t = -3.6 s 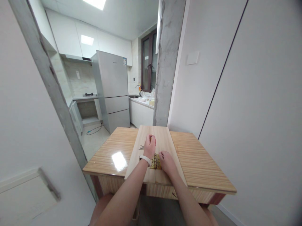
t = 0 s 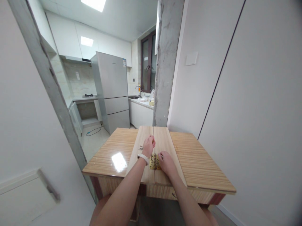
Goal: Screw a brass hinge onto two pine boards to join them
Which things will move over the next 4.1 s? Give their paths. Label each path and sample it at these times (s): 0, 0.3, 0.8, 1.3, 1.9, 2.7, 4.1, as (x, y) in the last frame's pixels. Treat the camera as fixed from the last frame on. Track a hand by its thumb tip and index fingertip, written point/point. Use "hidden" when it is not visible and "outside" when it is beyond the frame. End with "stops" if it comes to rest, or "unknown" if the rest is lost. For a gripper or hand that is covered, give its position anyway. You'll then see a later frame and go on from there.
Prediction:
yellow and black screwdriver: (153, 144) (149, 141) (152, 142) (155, 144) (159, 147) (181, 155) (176, 157)
left hand: (154, 137)/(154, 143) (151, 135)/(154, 138) (152, 137)/(154, 142) (155, 137)/(158, 141) (158, 136)/(162, 139) (140, 150)/(141, 148) (157, 158)/(158, 157)
right hand: (160, 154)/(159, 158) (160, 154)/(159, 158) (160, 154)/(159, 158) (160, 154)/(159, 157) (161, 148)/(159, 143) (185, 145)/(180, 153) (176, 147)/(173, 156)

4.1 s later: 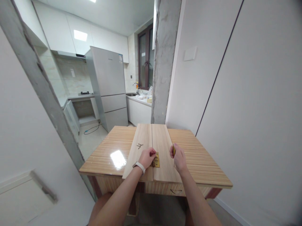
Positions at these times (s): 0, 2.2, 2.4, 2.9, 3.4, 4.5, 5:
yellow and black screwdriver: (174, 154) (158, 143) (157, 144) (158, 144) (158, 145) (157, 148) (157, 148)
left hand: (155, 155)/(157, 154) (156, 156)/(157, 157) (157, 156)/(157, 157) (156, 167)/(152, 148) (156, 170)/(152, 151) unknown
right hand: (174, 144)/(171, 154) (159, 133)/(158, 140) (157, 134)/(155, 136) (160, 138)/(157, 139) (161, 140)/(158, 141) (160, 146)/(158, 146) (159, 146)/(158, 145)

